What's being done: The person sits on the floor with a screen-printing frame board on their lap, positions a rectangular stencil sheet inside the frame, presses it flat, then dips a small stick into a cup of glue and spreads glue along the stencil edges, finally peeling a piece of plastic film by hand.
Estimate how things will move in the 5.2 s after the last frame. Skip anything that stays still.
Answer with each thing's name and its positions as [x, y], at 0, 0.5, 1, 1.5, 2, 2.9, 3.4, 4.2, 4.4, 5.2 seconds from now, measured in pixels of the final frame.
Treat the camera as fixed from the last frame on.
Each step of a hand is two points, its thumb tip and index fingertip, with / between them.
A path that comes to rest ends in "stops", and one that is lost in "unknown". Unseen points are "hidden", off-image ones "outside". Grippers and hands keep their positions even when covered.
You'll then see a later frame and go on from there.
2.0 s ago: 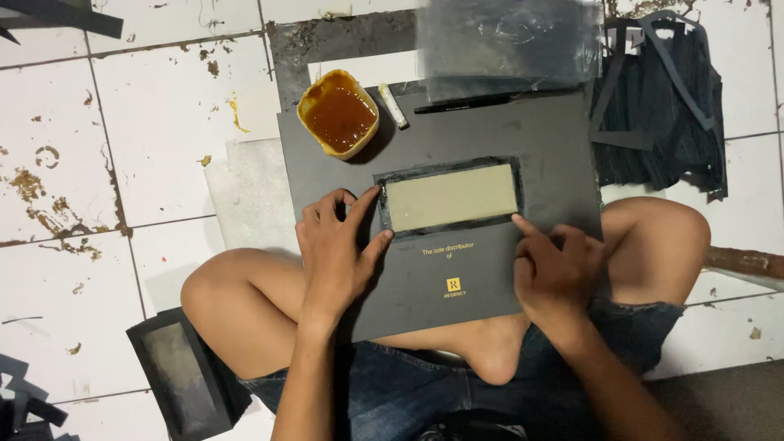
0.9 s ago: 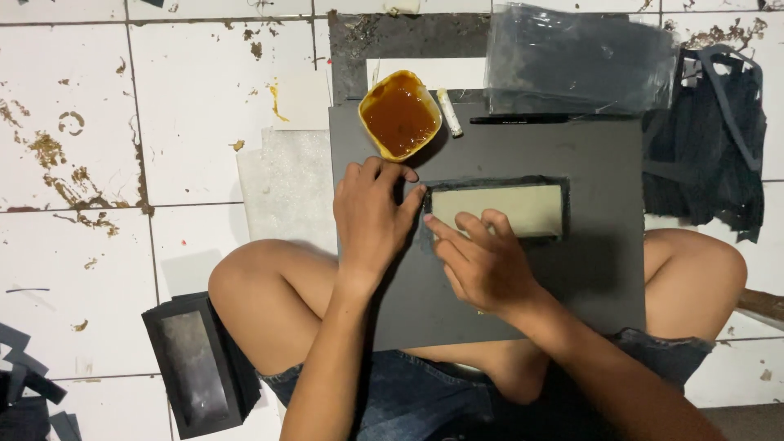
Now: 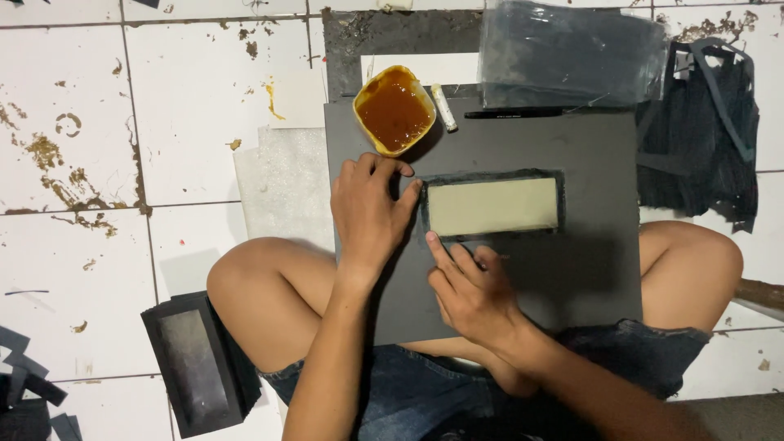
left hand: [419, 186]/[406, 180] [418, 182]/[408, 178] [418, 182]/[409, 178] [421, 182]/[409, 178] [413, 177]/[414, 181] [471, 267]/[466, 237] [464, 264]/[466, 236] [437, 239]/[427, 207] [436, 203]/[423, 166] [437, 179]/[434, 175]
right hand: [438, 272]/[439, 278] [441, 275]/[435, 281] [451, 220]/[438, 223] [554, 207]/[543, 215] [609, 213]/[614, 215] [487, 262]/[475, 237] [562, 254]/[552, 235] [565, 242]/[576, 221] [568, 239]/[576, 219] [578, 238]/[584, 219]

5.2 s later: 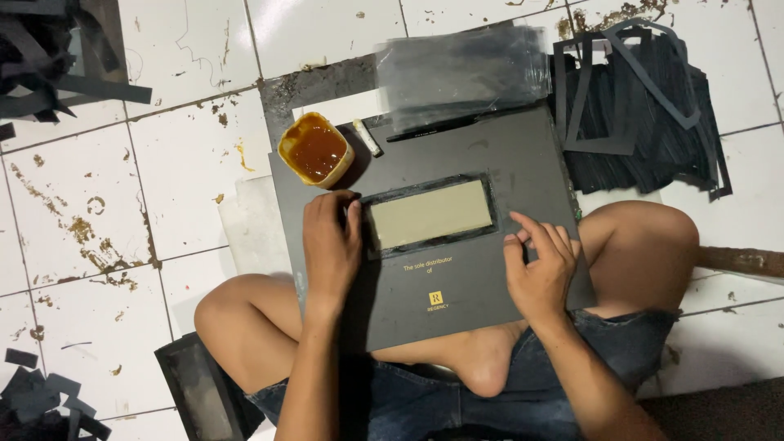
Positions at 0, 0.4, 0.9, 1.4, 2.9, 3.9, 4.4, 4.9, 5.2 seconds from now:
black rectangular frame with clear film window: [429, 216] [429, 216] [459, 232] [457, 289] [435, 283] [425, 283] stops
left hand: [356, 204]/[355, 200] [364, 205]/[361, 208] [433, 260]/[424, 246] [386, 308]/[385, 301] [369, 302]/[367, 273] [367, 287]/[376, 270] [413, 281]/[418, 253] [456, 261]/[475, 236] [453, 268]/[467, 240]
right hand: [511, 236]/[509, 217] [510, 237]/[509, 216] [526, 236]/[532, 204] [528, 264]/[513, 257] [501, 270]/[491, 249] [485, 266]/[475, 249] [501, 260]/[482, 245] [512, 290]/[486, 273] [517, 314]/[491, 291]

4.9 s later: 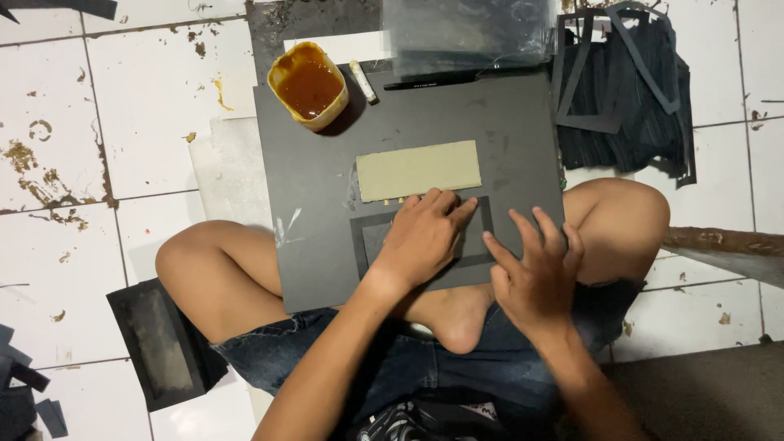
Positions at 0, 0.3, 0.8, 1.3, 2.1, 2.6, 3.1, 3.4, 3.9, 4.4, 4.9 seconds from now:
left hand: [456, 222]/[477, 199] [452, 229]/[469, 202] [368, 275]/[344, 226] [369, 272]/[349, 224] [413, 267]/[397, 212] [412, 262]/[397, 210] [376, 274]/[360, 224] [382, 277]/[360, 225] [428, 268]/[426, 249] stops
right hand: [508, 257]/[484, 238] [511, 280]/[488, 255] [412, 304]/[392, 270] [494, 288]/[476, 257] [438, 255]/[436, 214] [439, 256]/[434, 213] [468, 257]/[453, 236] [448, 279]/[434, 259] [445, 270]/[436, 256] [446, 269]/[435, 256] [449, 269]/[442, 256]

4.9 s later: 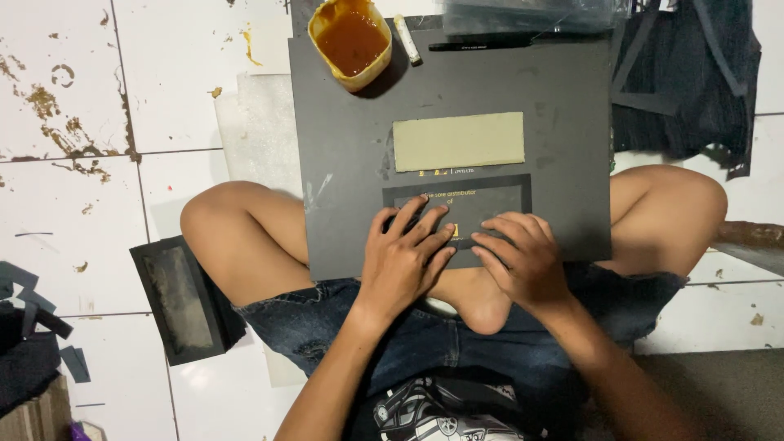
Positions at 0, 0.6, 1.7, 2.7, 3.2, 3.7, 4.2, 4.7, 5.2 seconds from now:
left hand: [454, 244]/[455, 227] [452, 245]/[454, 229] [462, 245]/[455, 233] [492, 239]/[488, 229] [490, 239]/[486, 233] [475, 243]/[484, 232] [413, 246]/[410, 207] [395, 243]/[383, 192] [401, 249]/[384, 198]
right hand: [476, 250]/[471, 236] [484, 250]/[473, 239] [516, 257]/[509, 238] [501, 243]/[496, 233] [504, 248]/[498, 236] [524, 252]/[518, 240] [472, 268]/[459, 247] [544, 262]/[535, 240] [518, 255]/[512, 241]

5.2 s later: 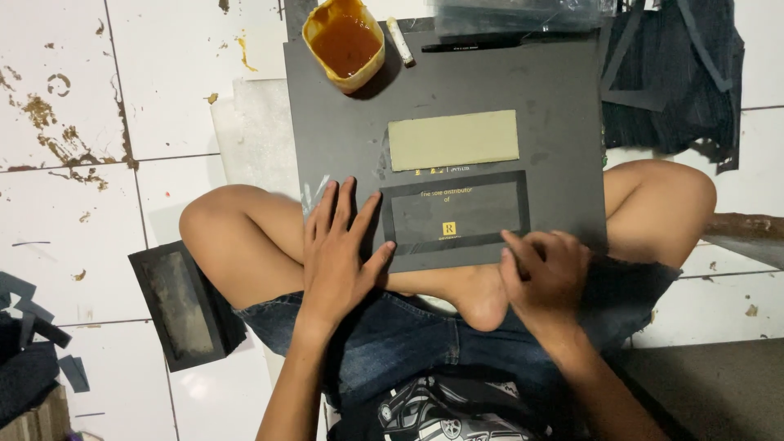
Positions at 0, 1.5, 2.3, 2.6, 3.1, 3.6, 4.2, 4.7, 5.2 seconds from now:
black rectangular frame with clear film window: [456, 213] [456, 213] [456, 213] [459, 216] [473, 226] [461, 236] [206, 333] [177, 318] [185, 317]
left hand: [393, 245]/[375, 194] [383, 200]/[368, 165] [389, 199]/[390, 185] [396, 204]/[387, 197] [394, 216]/[392, 209] [360, 236]/[345, 197] [173, 390]/[160, 369] [194, 377]/[186, 368] [200, 371]/[194, 364]
right hand: [509, 249]/[503, 235] [406, 253]/[387, 240] [526, 190]/[520, 162] [520, 187]/[518, 174] [540, 200]/[549, 171] [570, 198]/[576, 148] [236, 250]/[218, 220] [156, 253]/[135, 251] [167, 252]/[155, 253]

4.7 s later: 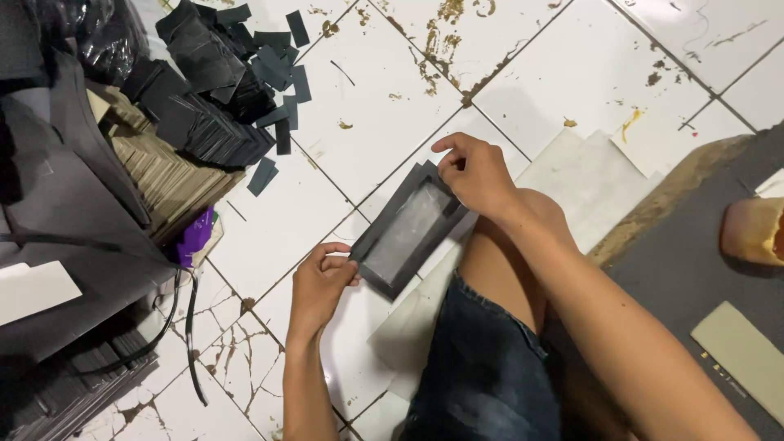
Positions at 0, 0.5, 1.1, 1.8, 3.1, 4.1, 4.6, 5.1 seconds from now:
left hand: [353, 268]/[349, 252] [361, 270]/[356, 256] [359, 265]/[353, 252] [418, 271]/[383, 219] [329, 249]/[348, 241] [329, 249]/[367, 242] [292, 236]/[316, 241] [432, 230]/[388, 178]
right hand: [448, 172]/[436, 154] [446, 176]/[436, 166] [450, 165]/[442, 157] [452, 150]/[449, 142] [440, 122]/[443, 158] [435, 131]/[446, 164] [501, 177]/[495, 189] [520, 347]/[510, 358]

